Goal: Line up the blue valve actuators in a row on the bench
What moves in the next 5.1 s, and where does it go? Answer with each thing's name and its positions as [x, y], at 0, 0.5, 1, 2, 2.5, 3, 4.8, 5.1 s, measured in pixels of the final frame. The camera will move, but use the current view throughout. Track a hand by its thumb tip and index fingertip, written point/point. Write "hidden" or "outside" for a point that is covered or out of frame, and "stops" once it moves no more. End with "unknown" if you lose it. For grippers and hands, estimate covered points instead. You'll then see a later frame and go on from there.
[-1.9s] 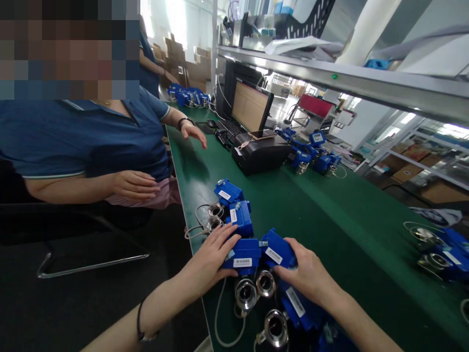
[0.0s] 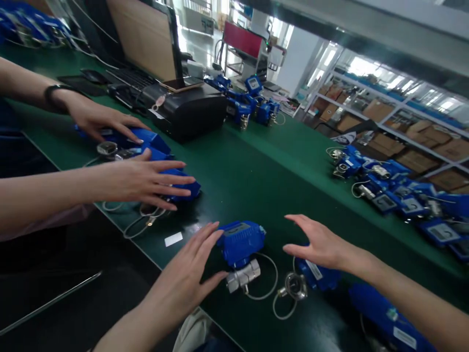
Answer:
blue valve actuator: [240, 242] [248, 231] [181, 178] hidden hidden hidden [23, 92] [23, 92]
blue valve actuator: [319, 272] [312, 254] [218, 198] [115, 141] hidden hidden [62, 113] [62, 113]
blue valve actuator: [385, 318] [385, 318] [385, 318] [385, 318] [385, 318] [385, 318] [159, 174] [122, 155]
blue valve actuator: hidden hidden hidden hidden outside outside [186, 190] [141, 166]
blue valve actuator: hidden hidden hidden hidden outside outside [220, 199] [177, 176]
blue valve actuator: hidden hidden hidden hidden outside outside [248, 212] [207, 190]
left hand: [215, 261]/[216, 228] [225, 234]/[246, 218] [168, 170]/[184, 168] unknown
right hand: [285, 248]/[284, 216] [303, 262]/[308, 235] [217, 210]/[222, 191] [107, 154]/[124, 142] [217, 201]/[221, 182] outside [236, 211]/[247, 202] [200, 191]/[214, 185]

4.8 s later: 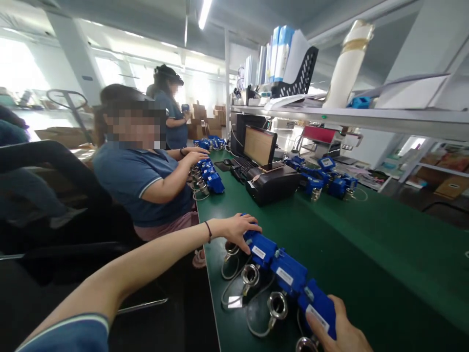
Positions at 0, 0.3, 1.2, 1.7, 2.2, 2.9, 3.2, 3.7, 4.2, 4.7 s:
blue valve actuator: [247, 230] [230, 208] [219, 194] hidden hidden hidden hidden hidden hidden hidden
blue valve actuator: [262, 250] [238, 219] [225, 204] hidden hidden hidden hidden hidden hidden hidden
blue valve actuator: [289, 273] [257, 234] [241, 216] hidden hidden hidden hidden hidden hidden hidden
blue valve actuator: [320, 308] [277, 258] [261, 242] hidden hidden hidden hidden hidden hidden hidden
left hand: [250, 257]/[264, 234] [228, 226]/[241, 211] [214, 197]/[213, 192] unknown
right hand: [306, 298]/[319, 292] [272, 257]/[283, 253] [253, 243]/[262, 221] unknown

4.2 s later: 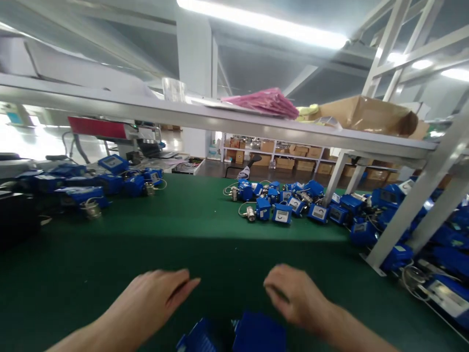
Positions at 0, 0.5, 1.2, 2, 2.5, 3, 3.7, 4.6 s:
blue valve actuator: [199, 339] [199, 339] [199, 339] outside outside outside outside outside
blue valve actuator: [263, 208] [264, 209] [217, 260] outside outside hidden hidden hidden
blue valve actuator: [282, 215] [282, 215] [318, 292] [339, 345] stops
right hand: [269, 296]/[263, 294] [280, 215]/[284, 206] [318, 297]/[318, 271] outside/[204, 328] outside/[198, 334] outside/[209, 324] outside outside

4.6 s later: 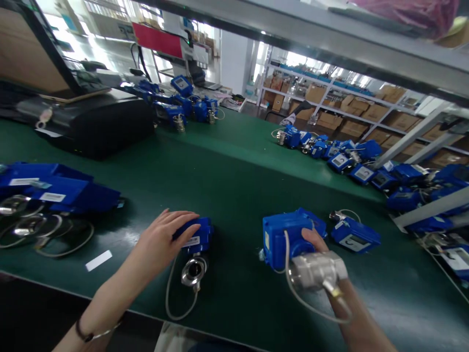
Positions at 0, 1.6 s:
blue valve actuator: [286, 240] [228, 237]
blue valve actuator: [313, 223] [316, 241]
blue valve actuator: [193, 235] [194, 225]
left hand: [198, 229]/[199, 217] [229, 238]/[235, 218]
right hand: [296, 230]/[287, 226] [321, 262]/[330, 232]

